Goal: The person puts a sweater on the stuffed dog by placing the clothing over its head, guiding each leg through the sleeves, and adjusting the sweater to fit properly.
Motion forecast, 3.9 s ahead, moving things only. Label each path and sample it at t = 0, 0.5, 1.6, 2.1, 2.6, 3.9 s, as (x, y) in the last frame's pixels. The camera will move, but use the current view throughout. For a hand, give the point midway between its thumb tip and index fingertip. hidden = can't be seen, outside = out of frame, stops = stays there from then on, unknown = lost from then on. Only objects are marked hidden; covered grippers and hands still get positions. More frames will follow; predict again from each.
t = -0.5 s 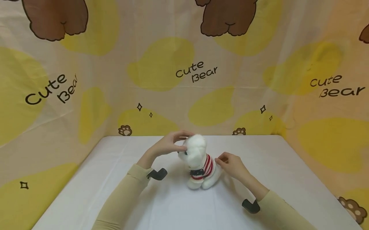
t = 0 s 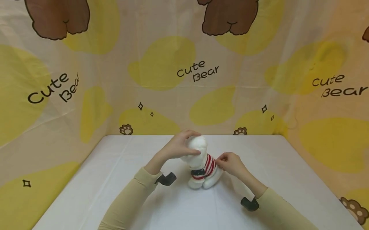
left hand: (198, 145) (196, 145) (196, 146) (196, 147) (195, 142) (191, 147)
right hand: (216, 163) (221, 169) (214, 157) (215, 161) (218, 153) (209, 150)

